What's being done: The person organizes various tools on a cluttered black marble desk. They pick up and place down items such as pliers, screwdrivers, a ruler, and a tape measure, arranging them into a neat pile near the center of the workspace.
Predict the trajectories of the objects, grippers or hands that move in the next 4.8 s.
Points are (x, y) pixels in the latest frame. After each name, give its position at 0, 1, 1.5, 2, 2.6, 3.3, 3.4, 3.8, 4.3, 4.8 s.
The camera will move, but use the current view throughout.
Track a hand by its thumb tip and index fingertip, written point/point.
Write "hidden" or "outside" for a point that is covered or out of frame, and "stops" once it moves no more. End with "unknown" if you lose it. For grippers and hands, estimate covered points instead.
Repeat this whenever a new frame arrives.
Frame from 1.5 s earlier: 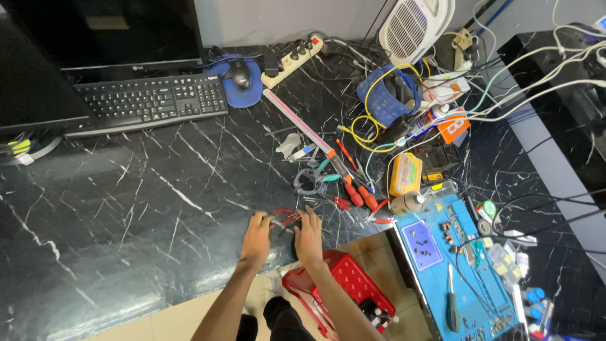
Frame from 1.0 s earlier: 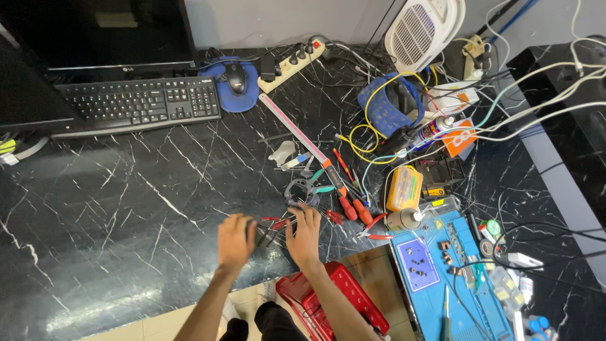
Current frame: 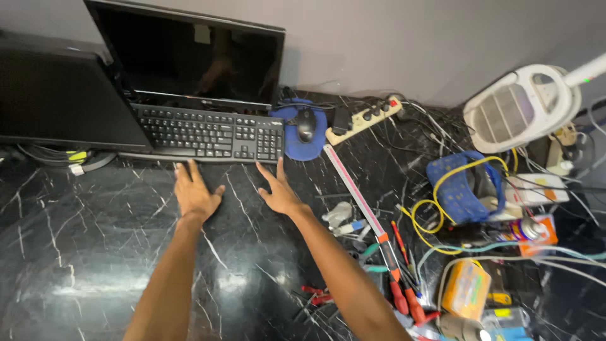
metal ruler with pink stripe: (354, 190) (354, 190) (354, 190) (362, 189) (426, 252) (483, 264) (487, 265) (472, 261) (391, 237) (221, 216)
black desk organizer: (511, 282) (511, 282) (511, 282) (511, 282) (511, 282) (497, 262) (503, 259) (536, 263) (447, 288) (282, 226)
left hand: (224, 188)/(190, 160) (321, 283)/(315, 253) (329, 301)/(322, 272) (329, 281)/(325, 258) (429, 285)/(440, 289) (467, 286)/(464, 294) (472, 287)/(473, 297) (460, 283)/(462, 291) (390, 259)/(394, 264) (230, 243)/(241, 243)
right hand: (259, 191)/(257, 163) (357, 271)/(363, 256) (361, 222)/(377, 210) (382, 222)/(386, 222) (398, 316)/(397, 315) (505, 268)/(534, 280) (502, 262)/(530, 273) (548, 266)/(575, 276) (465, 290)/(487, 288) (286, 221)/(297, 198)

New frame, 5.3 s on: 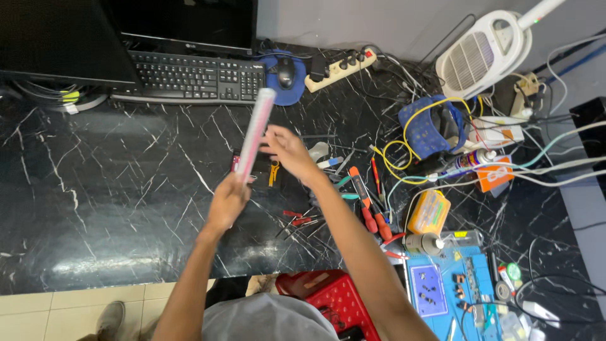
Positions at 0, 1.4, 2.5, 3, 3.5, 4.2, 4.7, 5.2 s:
metal ruler with pink stripe: (251, 144) (248, 128) (243, 116) stops
orange and black voltage tester: (360, 187) (360, 187) (360, 187) (360, 187) (360, 187) (360, 187) (362, 181) (336, 181)
left hand: (239, 178)/(252, 183) (255, 153)/(248, 145) (286, 203)/(283, 197) (290, 224)/(291, 208) (289, 227)/(290, 211) (289, 232)/(288, 217) (288, 232)/(287, 217) (314, 200)/(319, 196)
right hand: (265, 130)/(265, 127) (249, 128)/(247, 127) (356, 217)/(359, 205) (355, 237)/(360, 226) (364, 205)/(368, 197) (356, 194)/(361, 183) (359, 185)/(362, 182) (328, 186)/(329, 170)

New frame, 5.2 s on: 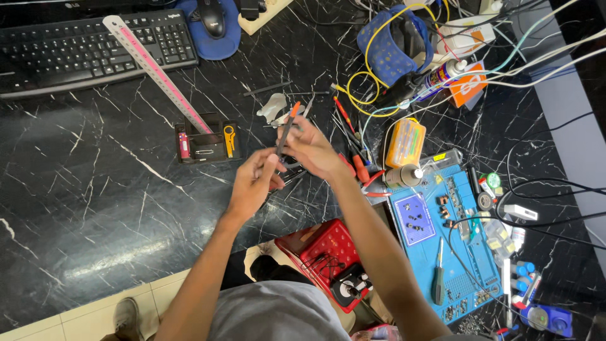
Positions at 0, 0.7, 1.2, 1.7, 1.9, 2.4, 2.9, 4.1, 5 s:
orange and black voltage tester: (287, 132) (262, 159) (208, 94) (253, 126) (286, 140) (416, 42) (410, 38) stops
left hand: (273, 157)/(280, 152) (253, 173)/(253, 169) (204, 158)/(177, 143) (232, 134)/(239, 130) (266, 136)/(269, 131) (320, 116)/(316, 103) (318, 108)/(318, 99) (285, 135)/(278, 124) (301, 179)/(291, 141)
right hand: (287, 137)/(285, 119) (277, 144)/(272, 140) (212, 85)/(209, 77) (271, 117)/(273, 113) (299, 150)/(303, 149) (424, 59)/(423, 55) (428, 45)/(428, 42) (345, 88)/(340, 83) (306, 162)/(302, 142)

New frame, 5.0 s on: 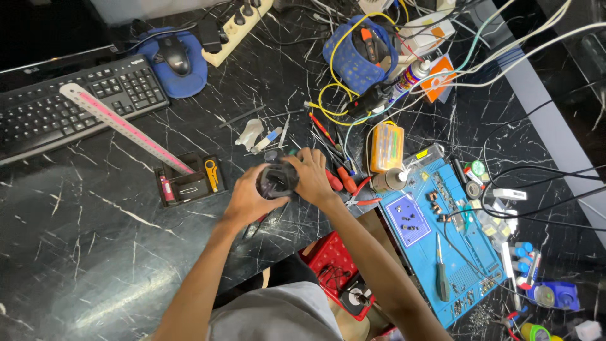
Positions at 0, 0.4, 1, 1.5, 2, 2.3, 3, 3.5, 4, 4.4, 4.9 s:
suction pliers with teal handles: (279, 178) (269, 181) (291, 128) (280, 74) (277, 81) stops
large orange-red screwdriver: (346, 178) (346, 178) (346, 178) (346, 178) (346, 178) (346, 178) hidden hidden hidden (341, 147) (250, 175)
bunch of small red and black screwdrivers: (259, 220) (259, 220) (259, 220) (259, 220) (259, 220) (268, 209) (268, 205) (267, 205) (267, 203) (256, 210) (256, 210)
left hand: (287, 201)/(272, 165) (287, 198)/(268, 163) (267, 197)/(259, 184) (250, 204)/(244, 194) (250, 204)/(247, 195) (273, 219)/(259, 199) (264, 213)/(262, 203) (265, 214)/(265, 203) (264, 213)/(264, 204) (269, 208)/(265, 191) (183, 170)/(192, 170)
right hand: (292, 180)/(284, 162) (267, 187)/(270, 180) (286, 152)/(302, 138) (264, 86)/(294, 75) (280, 118)/(278, 110) (292, 201)/(290, 188) (328, 160)/(335, 148) (327, 156)/(333, 144) (332, 159)/(341, 152) (339, 144)/(340, 139) (261, 191)/(247, 167)

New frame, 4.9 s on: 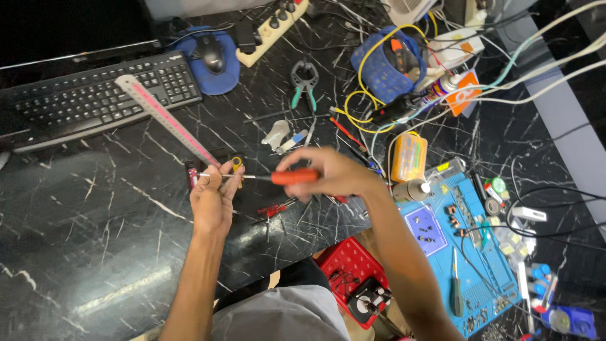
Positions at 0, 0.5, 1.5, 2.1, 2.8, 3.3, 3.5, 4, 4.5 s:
black desk organizer: (210, 170) (217, 179) (218, 177) (207, 178) (220, 177) (223, 178) (220, 176) (212, 179) (212, 179)
large orange-red screwdriver: (282, 177) (233, 132) (243, 129) stops
large red screwdriver: (350, 184) (350, 184) (348, 183) (306, 161) (227, 139) (239, 153) stops
left hand: (213, 167)/(221, 168) (195, 174)/(184, 166) (219, 181)/(188, 169) (241, 156)/(244, 154) (212, 169)/(186, 157) (201, 153)/(189, 144) (196, 148)/(191, 141) (250, 175)/(247, 165) (273, 194)/(276, 186)
right hand: (295, 193)/(281, 169) (226, 138)/(225, 131) (342, 185)/(352, 179) (303, 169)/(306, 155) (223, 147)/(220, 135) (250, 159)/(258, 141) (290, 161)/(296, 150) (348, 171)/(355, 161) (360, 158)/(363, 156)

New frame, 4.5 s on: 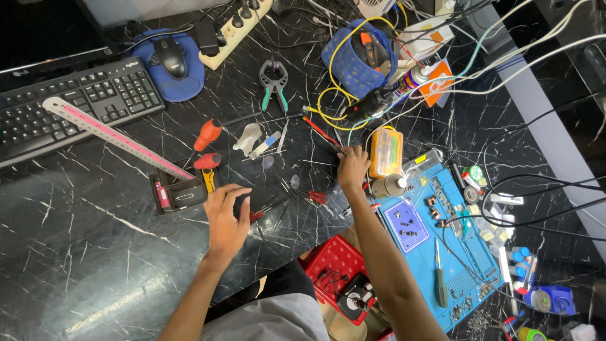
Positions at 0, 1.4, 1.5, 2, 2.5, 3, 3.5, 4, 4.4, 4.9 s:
black desk organizer: (184, 188) (184, 188) (184, 188) (184, 188) (184, 188) (186, 187) (168, 183) (176, 196) stops
slim red and yellow screwdriver: (321, 132) (321, 132) (321, 132) (321, 140) (304, 108) (185, 165) stops
small red-handled cutters: (362, 201) (362, 201) (362, 201) (362, 201) (362, 201) (362, 201) (362, 201) (362, 201) (357, 198) (313, 194)
left hand: (247, 200)/(250, 192) (264, 184)/(262, 176) (262, 186)/(261, 178) (258, 189)/(259, 181) (234, 189)/(238, 184) (179, 183)/(165, 172) (155, 156)/(158, 149) (162, 165)/(131, 149) (240, 198)/(242, 193) (221, 189)/(219, 182)
right hand: (338, 154)/(342, 152) (330, 157)/(336, 148) (329, 151)/(336, 143) (329, 159)/(336, 152) (329, 129)/(325, 129) (196, 163)/(189, 161) (179, 159)/(175, 159) (291, 186)/(286, 172) (353, 220)/(355, 199) (317, 199)/(311, 181)

